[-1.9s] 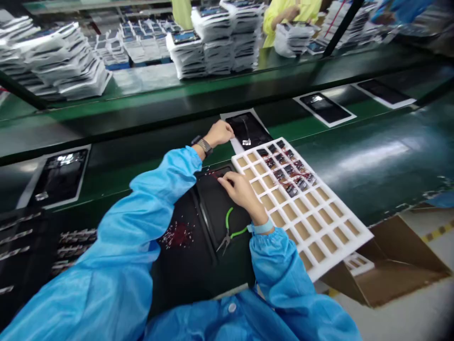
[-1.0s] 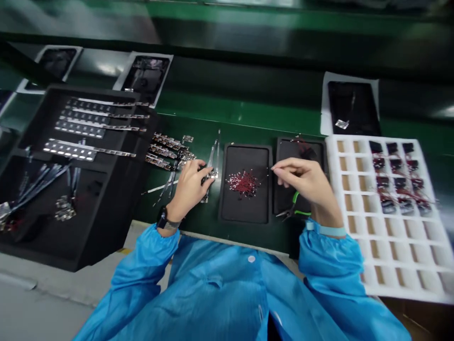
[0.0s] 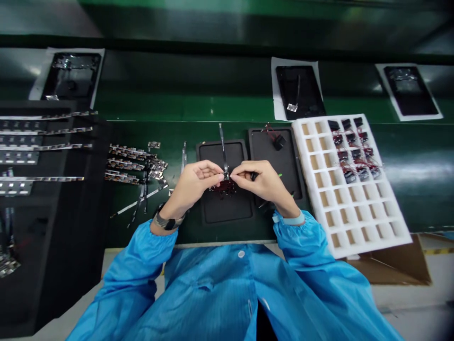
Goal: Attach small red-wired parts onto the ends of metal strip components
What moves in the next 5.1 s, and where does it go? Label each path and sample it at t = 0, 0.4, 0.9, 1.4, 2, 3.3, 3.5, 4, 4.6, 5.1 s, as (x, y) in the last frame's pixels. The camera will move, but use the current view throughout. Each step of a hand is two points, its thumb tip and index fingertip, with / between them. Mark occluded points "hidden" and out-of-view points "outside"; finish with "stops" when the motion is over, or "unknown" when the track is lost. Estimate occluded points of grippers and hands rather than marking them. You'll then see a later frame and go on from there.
flex strip with small circuit board: (223, 153) (227, 158) (229, 160) (231, 162) (237, 167) (188, 137) (195, 132) (195, 129) (202, 151) (201, 157)
small black speaker with red wires: (253, 176) (253, 177) (250, 180) (249, 181) hidden (191, 165) (199, 160) (200, 160) hidden hidden
left hand: (227, 177)/(223, 173) (228, 178)/(224, 175) (230, 180)/(226, 179) (230, 183)/(227, 181) (231, 188)/(227, 186) (188, 158)/(182, 154) (188, 158)/(183, 152) (190, 158)/(186, 154) (193, 157)/(190, 145) (206, 167)/(205, 155)
right hand: (233, 177)/(231, 180) (233, 178)/(231, 181) (232, 181)/(233, 186) (233, 183)/(234, 188) (231, 190)/(232, 192) (229, 167)/(234, 173) (224, 169)/(229, 169) (223, 167)/(224, 170) (220, 171)/(222, 172) (222, 171)/(224, 174)

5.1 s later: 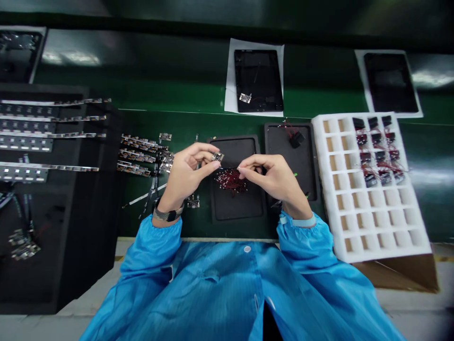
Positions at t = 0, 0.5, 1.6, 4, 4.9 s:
flex strip with small circuit board: (217, 153) (242, 167) (240, 169) (323, 80) (323, 80)
small black speaker with red wires: (296, 139) (296, 139) (296, 139) hidden (299, 163)
tiny red-wired part: (237, 170) (235, 179) (235, 186) hidden hidden
left hand: (221, 164)/(221, 151) (230, 179)/(235, 176) (232, 184)/(237, 183) unknown
right hand: (238, 169)/(238, 172) (236, 180)/(237, 184) (236, 189)/(236, 191) (327, 135)/(318, 146) (291, 151)/(289, 152)

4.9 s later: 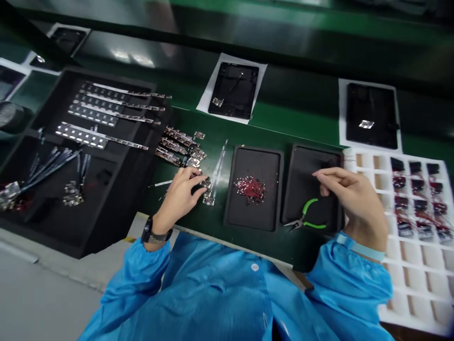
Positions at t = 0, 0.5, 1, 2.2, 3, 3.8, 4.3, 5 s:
flex strip with small circuit board: (214, 172) (203, 157) (260, 161) (266, 162) (269, 169) (265, 169) (266, 170) (270, 177)
small black speaker with red wires: (323, 189) (300, 188) (292, 187) hidden (286, 191) (282, 193) stops
left hand: (204, 186)/(209, 180) (214, 180)/(213, 181) (258, 179)/(255, 176) (261, 181)/(256, 177) (262, 185)/(259, 182) (258, 186)/(257, 185) (260, 189)/(257, 186) (262, 194)/(257, 191)
right hand: (317, 176)/(314, 176) (280, 182)/(274, 184) (271, 183)/(266, 179) (277, 179)/(273, 183) (263, 190)/(262, 193) (261, 188)/(259, 195) (261, 191)/(259, 196) (261, 198)/(260, 200)

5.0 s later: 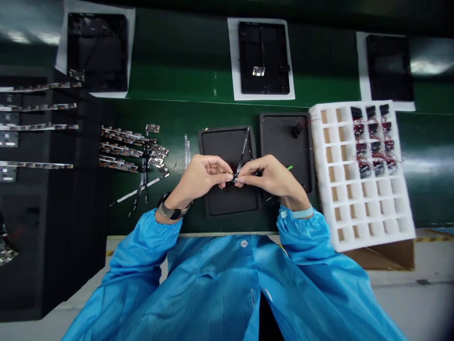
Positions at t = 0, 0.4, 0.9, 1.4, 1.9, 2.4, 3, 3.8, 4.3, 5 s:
flex strip with small circuit board: (243, 155) (239, 160) (187, 104) (197, 114) (229, 127) (221, 155) (237, 163) (236, 163) (236, 164) (235, 167)
small black speaker with red wires: (255, 174) (233, 171) (197, 165) (198, 165) (199, 167) hidden hidden hidden hidden hidden
tiny red-wired part: hidden hidden hidden hidden (230, 165) (235, 163) (230, 175) (229, 179) (229, 180) (230, 184)
left hand: (236, 177)/(232, 175) (236, 178)/(231, 175) (200, 153)/(193, 150) (201, 152)/(191, 149) (204, 155)/(200, 150) (208, 154)/(204, 142) (226, 174)/(231, 166) (226, 177)/(230, 176) (226, 177)/(230, 176) (227, 181)/(230, 179)
right hand: (236, 182)/(237, 184) (234, 182)/(236, 185) (246, 169)/(240, 168) (238, 175)/(231, 175) (235, 168)/(231, 171) (238, 162)/(235, 163) (232, 177)/(232, 180) (232, 182)/(232, 186) (231, 181)/(231, 186) (229, 186)/(231, 189)

